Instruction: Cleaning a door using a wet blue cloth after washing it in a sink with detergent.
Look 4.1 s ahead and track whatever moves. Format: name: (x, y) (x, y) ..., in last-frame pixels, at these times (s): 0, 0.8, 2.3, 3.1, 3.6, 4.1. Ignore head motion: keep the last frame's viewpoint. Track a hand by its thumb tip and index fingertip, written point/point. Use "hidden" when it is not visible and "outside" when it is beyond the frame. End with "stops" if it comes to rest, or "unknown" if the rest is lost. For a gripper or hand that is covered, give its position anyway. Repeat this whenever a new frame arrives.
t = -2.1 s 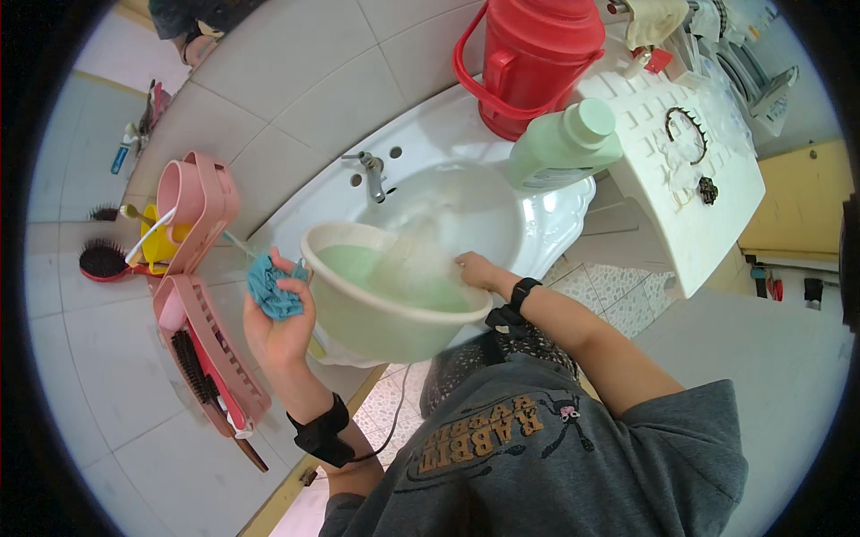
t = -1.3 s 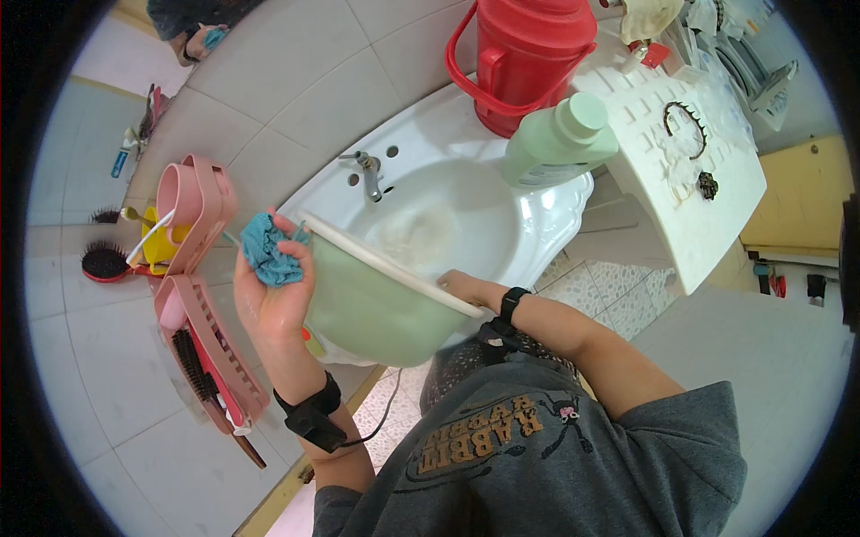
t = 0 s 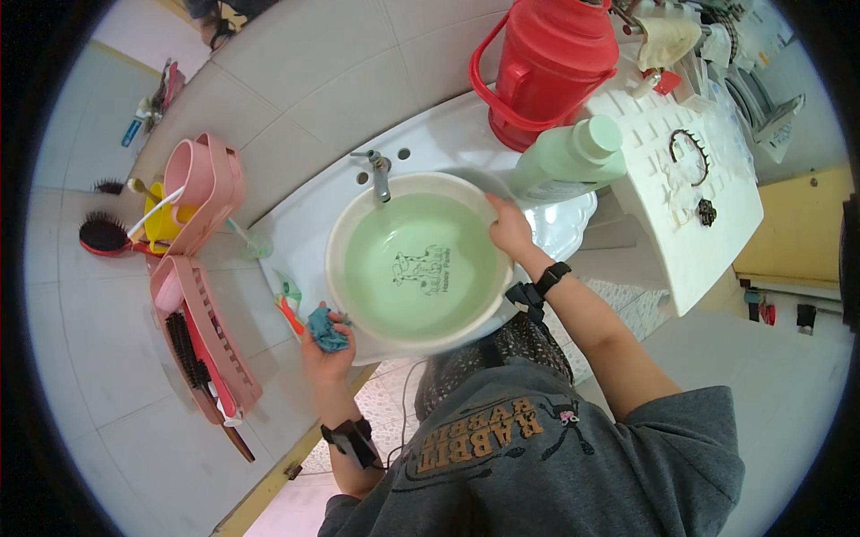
light green plastic basin: (419, 262) (425, 265) (423, 264) (424, 264) (463, 277) (426, 307)
blue cloth: (327, 329) (362, 333) (361, 330) (343, 329) (374, 365) (326, 395)
left hand: (311, 319)/(318, 302) (346, 323)/(348, 310) (345, 322)/(349, 308) (327, 322)/(332, 312) (359, 352)/(370, 335) (305, 386)/(315, 358)
right hand: (500, 224)/(488, 195) (363, 164)/(363, 158) (359, 150)/(359, 146) (501, 229)/(500, 206) (560, 258)/(557, 227) (518, 275)/(507, 260)

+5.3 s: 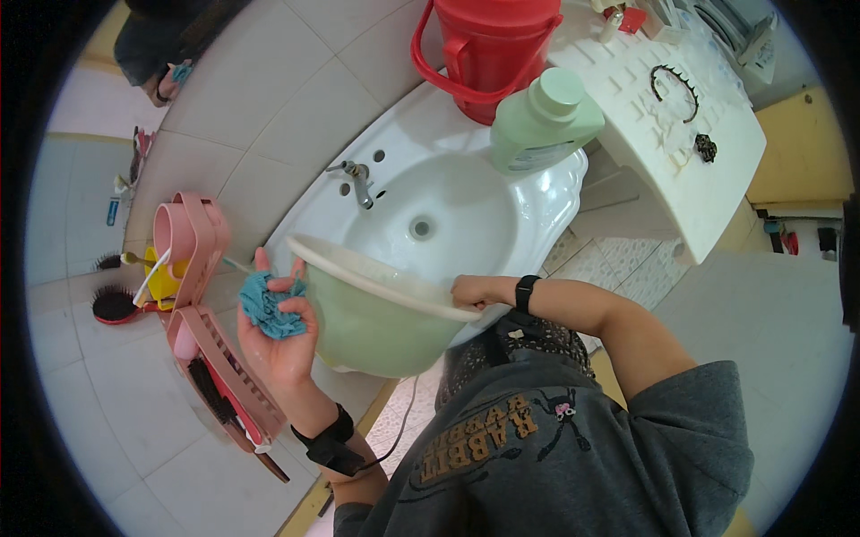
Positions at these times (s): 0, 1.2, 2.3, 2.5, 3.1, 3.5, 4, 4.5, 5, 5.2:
light green plastic basin: (382, 311) (416, 256) stops
blue cloth: (271, 305) (368, 341) (392, 225) (397, 227) (405, 213) (407, 217) (409, 221) (395, 235) (399, 220) (395, 225)
metal faucet handle: (344, 166) (344, 166) (334, 167) (333, 169) (327, 179) stops
left hand: (245, 291)/(256, 252) (352, 337)/(354, 324) (387, 231)/(383, 220) (392, 230)/(387, 220) (394, 210)/(394, 209) (392, 226)/(395, 221) (405, 211)/(406, 217) (384, 237)/(387, 234) (379, 230)/(382, 227) (377, 233)/(380, 231)
right hand: (460, 302)/(460, 306) (486, 199)/(476, 174) (347, 172)/(346, 170) (352, 175)/(349, 173) (345, 185)/(345, 178) (371, 223)/(385, 229) (385, 202)/(395, 211) (397, 232)/(393, 221) (403, 197)/(400, 202) (399, 216)/(398, 215)

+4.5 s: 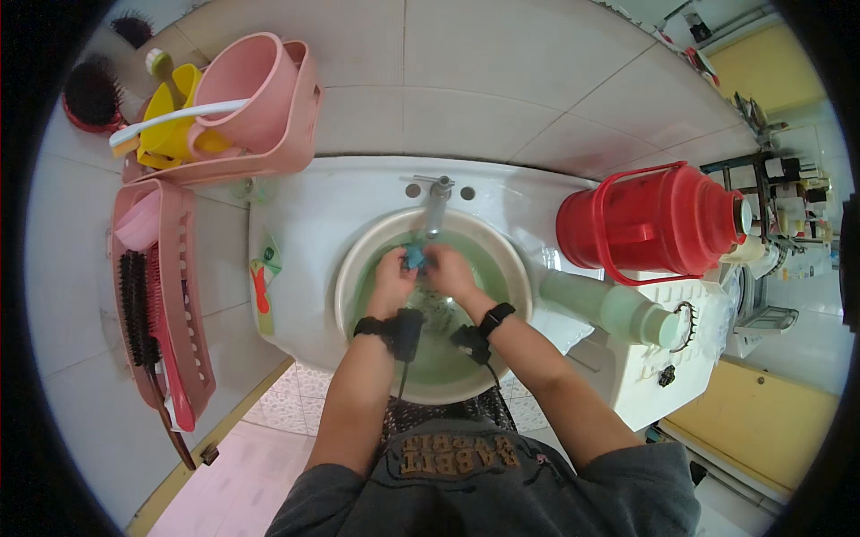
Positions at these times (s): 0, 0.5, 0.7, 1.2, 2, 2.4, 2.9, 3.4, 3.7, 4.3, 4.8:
blue cloth: (415, 256) (432, 249) (424, 250) (427, 250) (419, 261) (430, 261) (417, 263) (419, 257) (419, 263) (424, 253) (445, 254)
left hand: (402, 246)/(403, 244) (408, 241)/(409, 238) (404, 242)/(404, 240) (425, 250)/(421, 246) (400, 253)/(417, 254) (421, 250)/(430, 245) (394, 254)/(398, 252) (386, 262)/(396, 264) (412, 253)/(424, 249) (402, 258)/(408, 255) (429, 242)/(441, 239)
right hand: (425, 261)/(429, 248) (453, 236)/(446, 235) (437, 248)/(436, 245) (438, 236)/(428, 236) (417, 292)/(408, 282) (454, 258)/(447, 250) (440, 243)/(435, 244) (435, 240)/(427, 236) (418, 260)/(417, 252) (437, 247)/(431, 238) (459, 242)/(455, 228)

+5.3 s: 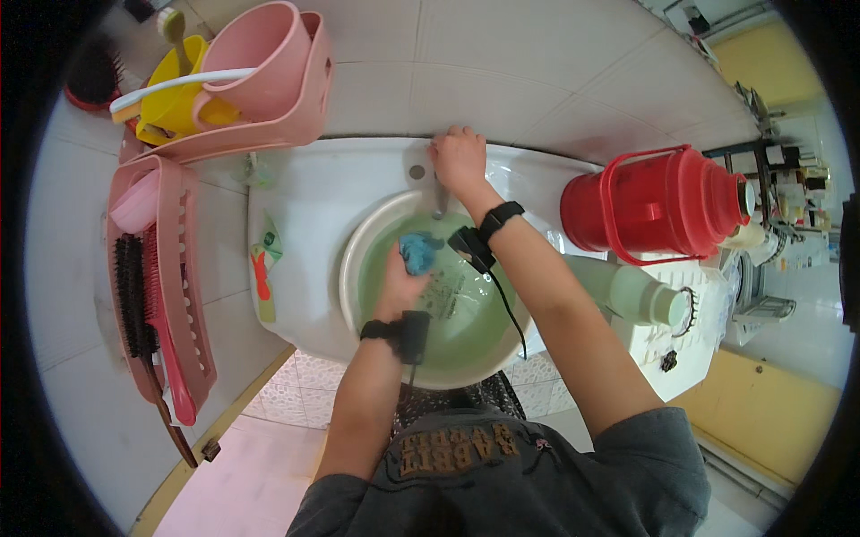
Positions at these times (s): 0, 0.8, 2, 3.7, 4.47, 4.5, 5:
blue cloth: (417, 252) (440, 324) hidden (621, 497) (655, 460) (653, 461) (663, 446)
left hand: (406, 239)/(417, 239) (439, 293)/(452, 289) (429, 302)/(424, 304) (633, 472)/(636, 468) (652, 480)/(652, 480) (649, 483)/(648, 483) (666, 456)/(668, 455)
right hand: (433, 154)/(438, 148) (434, 311)/(440, 283) (420, 310)/(410, 305) (619, 515)/(617, 519) (648, 468)/(648, 460) (648, 467)/(649, 459) (664, 447)/(663, 439)

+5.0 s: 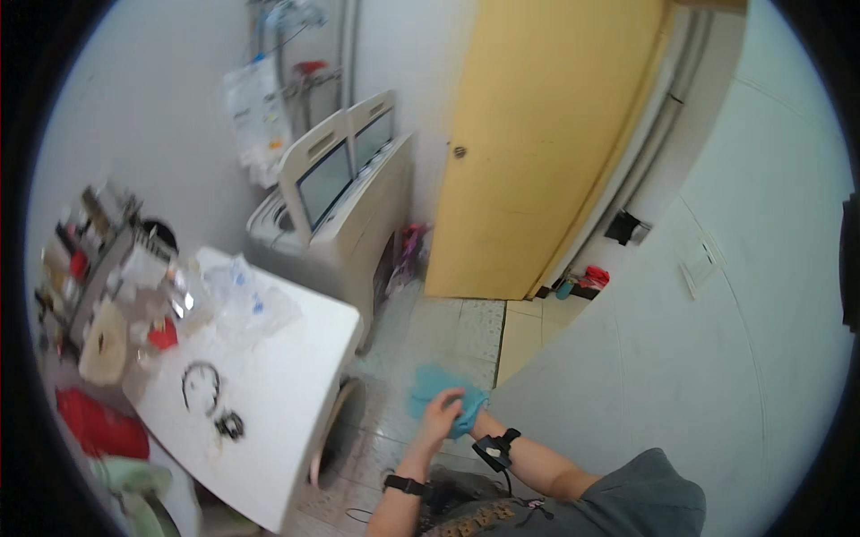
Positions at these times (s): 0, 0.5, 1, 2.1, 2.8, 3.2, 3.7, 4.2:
blue cloth: (446, 399) (445, 379) (490, 333) (512, 215) (518, 143) (499, 83) (497, 61) (500, 121)
left hand: (461, 404)/(466, 394) (437, 376)/(443, 365) (476, 328)/(487, 322) (500, 219)/(498, 217) (485, 138)/(487, 135) (482, 97)/(480, 93) (491, 76)/(488, 68) (491, 129)/(492, 120)
right hand: (464, 388)/(449, 387) (455, 360)/(438, 362) (494, 315)/(485, 316) (507, 214)/(505, 217) (524, 142)/(545, 136) (503, 81)/(512, 68) (505, 65)/(503, 52) (509, 131)/(506, 120)

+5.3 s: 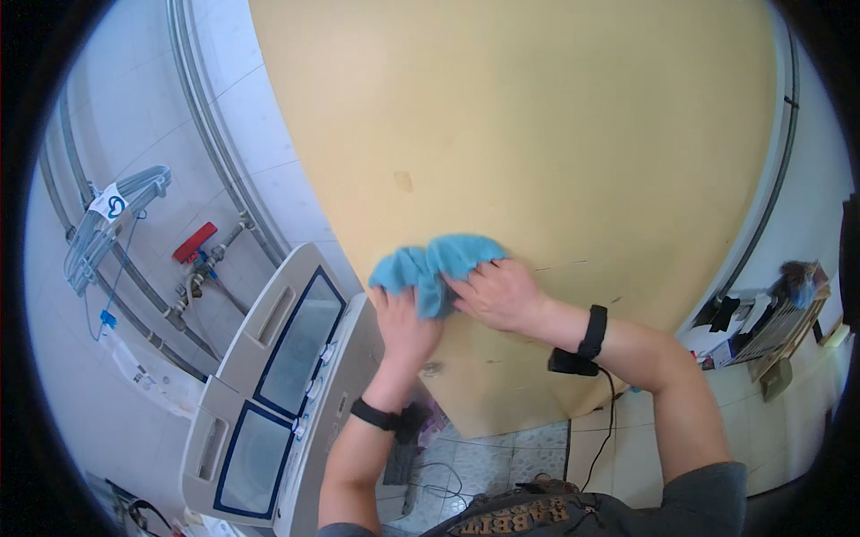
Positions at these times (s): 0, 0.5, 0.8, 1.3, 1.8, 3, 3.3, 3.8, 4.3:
blue cloth: (433, 270) (422, 251) (403, 203) (429, 247) (432, 267) (538, 277) (545, 255) outside (590, 34)
left hand: (437, 296)/(428, 261) (420, 281)/(411, 249) (410, 255)/(400, 217) (423, 284)/(418, 248) (425, 299)/(421, 264) (526, 313)/(522, 288) (526, 297)/(524, 261) outside (582, 67)/(582, 19)
right hand: (456, 294)/(440, 256) (441, 285)/(421, 247) (423, 247)/(412, 205) (441, 278)/(433, 244) (452, 286)/(434, 254) (548, 288)/(554, 261) (555, 274)/(583, 234) outside (619, 42)/outside

